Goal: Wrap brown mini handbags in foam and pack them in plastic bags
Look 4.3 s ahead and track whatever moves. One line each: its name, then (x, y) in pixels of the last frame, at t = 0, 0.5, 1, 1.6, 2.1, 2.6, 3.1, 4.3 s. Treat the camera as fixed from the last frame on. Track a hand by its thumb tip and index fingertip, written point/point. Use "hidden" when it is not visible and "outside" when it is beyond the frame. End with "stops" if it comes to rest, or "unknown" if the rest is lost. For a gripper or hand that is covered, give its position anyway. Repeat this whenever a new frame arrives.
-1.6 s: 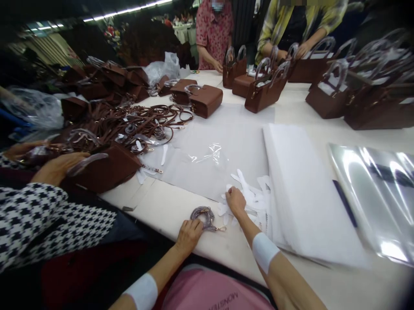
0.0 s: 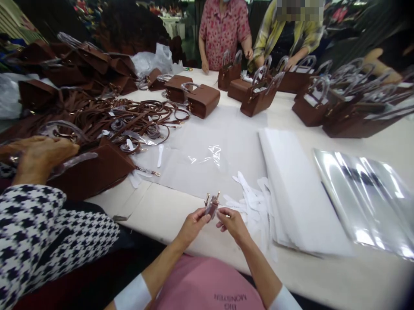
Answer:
small white wrapping strip: (224, 214) (219, 215) (225, 227) (223, 224) (222, 221) (220, 207) (215, 210) (214, 210)
left hand: (209, 215)/(212, 212) (212, 215)/(214, 214) (217, 221)/(218, 219) (218, 221)/(217, 216) (218, 221)/(217, 215) (214, 212)/(216, 210) (213, 207)/(213, 209) (214, 209)/(214, 211)
right hand: (217, 213)/(216, 215) (216, 216)/(216, 211) (231, 238)/(221, 230) (226, 249)/(220, 248) (223, 222)/(218, 216) (221, 207)/(219, 207) (217, 213)/(218, 221) (214, 214)/(219, 220)

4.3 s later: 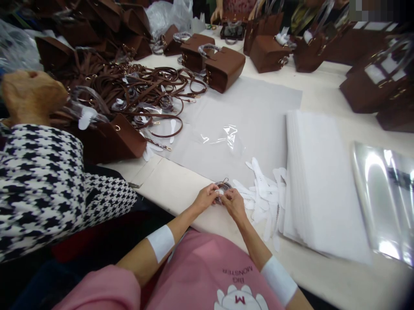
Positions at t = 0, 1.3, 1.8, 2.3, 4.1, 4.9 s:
right hand: (220, 195)/(225, 202) (230, 180)/(229, 176) unknown

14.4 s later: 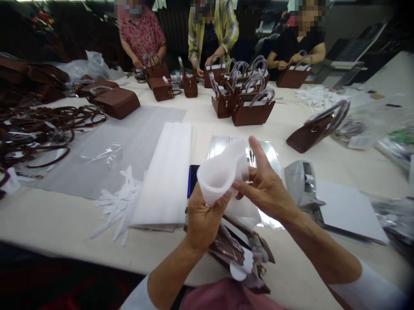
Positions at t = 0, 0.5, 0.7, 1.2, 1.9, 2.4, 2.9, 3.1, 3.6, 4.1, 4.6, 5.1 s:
brown mini handbag: (232, 248) (228, 244) (227, 242) (223, 239) (222, 246) (226, 239) (225, 240) (223, 240) (223, 222) (241, 244) stops
white foam sheet: (223, 175) (243, 199) (243, 202) (236, 203) (212, 212) (233, 233) (224, 259) (226, 252) (240, 215) (249, 187) (246, 179) (246, 172)
right hand: (236, 185)/(242, 149) (253, 213)/(245, 214) (244, 227)/(240, 226) (239, 222)/(233, 223) (232, 236)/(228, 229) (251, 257)/(247, 247) (257, 250)/(264, 241) (254, 243)/(254, 227) unknown

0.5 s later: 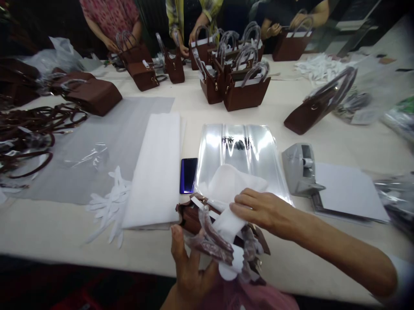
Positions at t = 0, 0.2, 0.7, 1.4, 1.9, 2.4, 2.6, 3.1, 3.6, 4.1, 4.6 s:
brown mini handbag: (218, 238) (216, 238) (214, 238) (214, 245) (220, 235) (219, 236) (216, 236) (218, 216) (235, 238) stops
white foam sheet: (233, 196) (233, 198) (225, 201) (194, 217) (222, 235) (217, 257) (221, 247) (234, 208) (244, 178) (240, 169) (239, 162)
right hand: (242, 212)/(235, 212) (232, 229)/(229, 226) (227, 223)/(222, 223) (219, 240)/(215, 233) (244, 256)/(239, 245) (250, 248)/(257, 238) (247, 240)/(246, 223) unknown

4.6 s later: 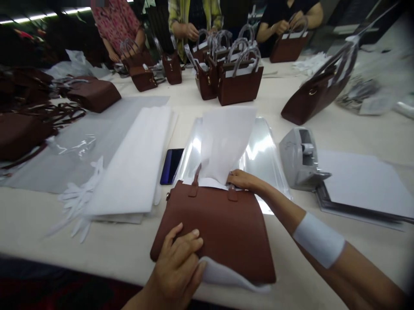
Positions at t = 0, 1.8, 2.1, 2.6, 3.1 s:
brown mini handbag: (213, 231) (227, 254) (216, 265) (214, 260) (203, 242)
white foam sheet: (225, 146) (234, 235) (217, 242) (223, 242) (211, 224)
left hand: (199, 257)/(204, 259) (264, 279)/(262, 263) (250, 286)/(246, 261) (246, 289)/(259, 286) (236, 285)/(253, 278)

